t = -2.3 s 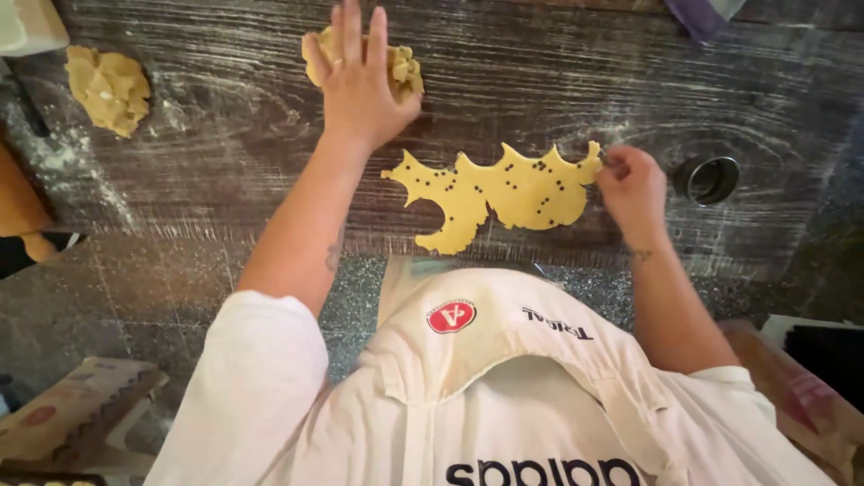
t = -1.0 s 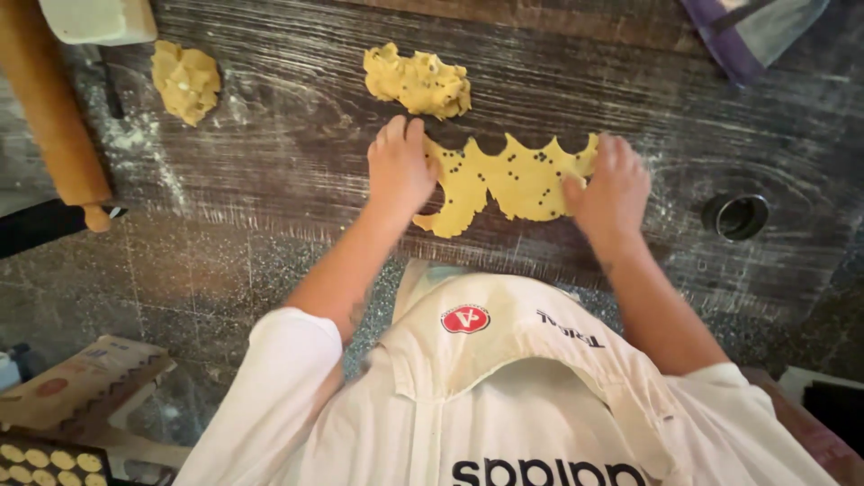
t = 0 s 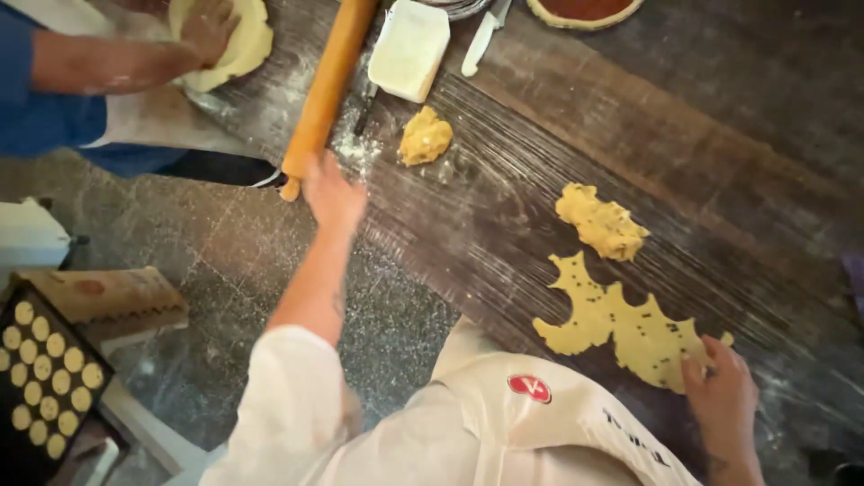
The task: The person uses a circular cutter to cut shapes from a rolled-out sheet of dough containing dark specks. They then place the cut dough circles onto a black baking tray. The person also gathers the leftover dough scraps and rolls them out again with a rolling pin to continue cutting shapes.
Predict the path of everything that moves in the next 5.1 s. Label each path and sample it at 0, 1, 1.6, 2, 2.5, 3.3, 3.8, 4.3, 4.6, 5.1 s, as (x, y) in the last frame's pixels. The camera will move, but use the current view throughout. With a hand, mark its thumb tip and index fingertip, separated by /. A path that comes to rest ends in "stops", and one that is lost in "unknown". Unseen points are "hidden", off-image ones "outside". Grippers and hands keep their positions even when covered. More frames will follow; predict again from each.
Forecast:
wooden rolling pin: (331, 78) (465, 167) (663, 428) (635, 324) (655, 290) (616, 352) (601, 386) (635, 305) (629, 308) (669, 277)
left hand: (363, 182)/(332, 154) (410, 295)/(389, 270) (517, 385)/(511, 380) (497, 240)/(491, 251) (521, 211)/(507, 223) (481, 262)/(473, 273) (467, 302)/(464, 309) (498, 217)/(491, 231) (506, 215)/(492, 224) (522, 208)/(517, 225)
right hand: (688, 356)/(701, 334) (812, 451)/outside (857, 459)/(848, 461) (789, 381)/(787, 388) (806, 349)/(803, 368) (775, 396)/(768, 413) (758, 445)/(749, 456) (818, 357)/(805, 369) (812, 346)/(809, 365) (852, 316)/(840, 334)

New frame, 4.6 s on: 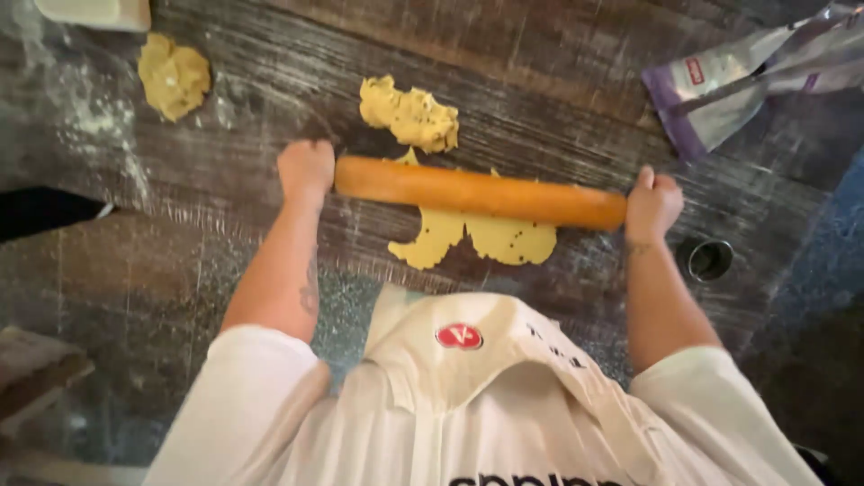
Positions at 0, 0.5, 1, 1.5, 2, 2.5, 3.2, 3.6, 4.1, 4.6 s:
wooden rolling pin: (479, 193) (495, 150) (486, 219) (479, 262) (488, 297) (349, 138) (240, 82) stops
round metal cutter: (709, 259) (709, 259) (709, 259) (709, 259) (709, 259) (709, 259) (709, 259) (709, 259) (573, 237) (437, 214)
left hand: (324, 139)/(318, 154) (324, 128)/(326, 150) (327, 197)/(333, 202) (324, 245)/(333, 237) (335, 284)/(323, 272) (177, 195)/(194, 200) (293, 198)/(269, 162) (483, 277)/(483, 216) (487, 270)/(492, 249) (407, 252)/(402, 234)
right hand: (647, 165)/(648, 183) (665, 127)/(659, 147) (645, 214)/(640, 225) (629, 268)/(622, 254) (641, 319)/(656, 311) (539, 35)/(535, 25) (613, 109)/(627, 100) (654, 276)/(708, 261) (612, 241)/(655, 216) (426, 230)/(429, 188)

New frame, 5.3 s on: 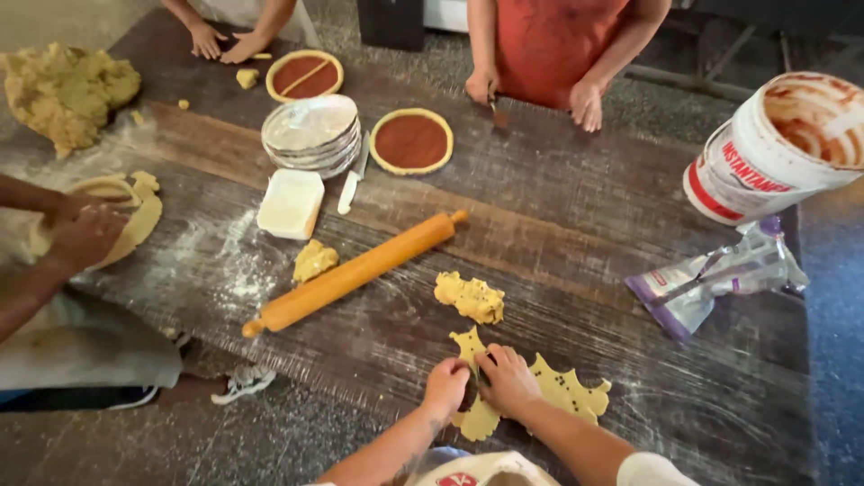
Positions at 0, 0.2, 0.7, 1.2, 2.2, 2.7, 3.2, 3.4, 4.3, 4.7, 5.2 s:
round metal cutter: (486, 366) (497, 354) (536, 375) (669, 423) (529, 388) (557, 388) (519, 404) (581, 401) (588, 407) (621, 420) (657, 435)
speckled dough circle: hidden hidden (494, 373) (494, 373) (476, 379) (488, 402) (501, 412) (507, 417) (522, 435) (475, 420) (446, 399)
speckled dough circle: hidden hidden hidden hidden hidden hidden (523, 407) (527, 410) (539, 430) (497, 414) (465, 385)
left hand: (464, 370)/(471, 365) (459, 376)/(465, 374) (465, 360)/(495, 368) (485, 357)/(487, 351) (473, 387)/(480, 364) (483, 389)/(494, 385) (505, 384)/(526, 396) (505, 386)/(528, 389) (521, 403)/(538, 414) (481, 389)/(498, 399) (445, 372)/(463, 375)
right hand: (479, 382)/(478, 357) (489, 363)/(492, 338) (528, 382)/(537, 356) (646, 427)/(673, 413) (517, 401)/(520, 369) (552, 384)/(555, 365) (500, 420)/(517, 416) (553, 409)/(579, 396) (593, 399)/(584, 381) (606, 429)/(629, 406) (546, 400)/(554, 406)

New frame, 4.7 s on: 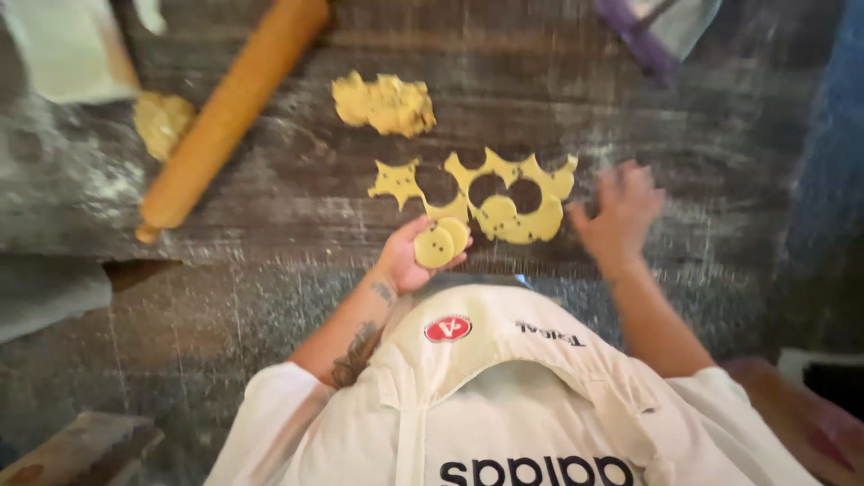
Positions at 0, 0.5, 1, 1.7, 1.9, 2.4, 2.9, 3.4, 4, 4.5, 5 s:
round metal cutter: (584, 206) (627, 203) (627, 203) hidden hidden hidden hidden hidden hidden hidden hidden
speckled dough circle: (432, 248) (391, 245) (390, 361) outside outside outside outside outside outside outside outside
speckled dough circle: (454, 235) (406, 223) (391, 336) outside outside outside outside outside outside outside outside
speckled dough circle: (497, 215) (506, 210) (481, 249) outside outside outside outside outside outside outside outside
left hand: (430, 216)/(452, 218) (378, 220)/(403, 212) (367, 352)/(382, 330) outside outside outside outside outside outside outside outside
right hand: (573, 210)/(597, 181) (505, 201)/(515, 204) (480, 238)/(476, 234) (260, 481)/(252, 471) outside outside outside outside outside outside outside

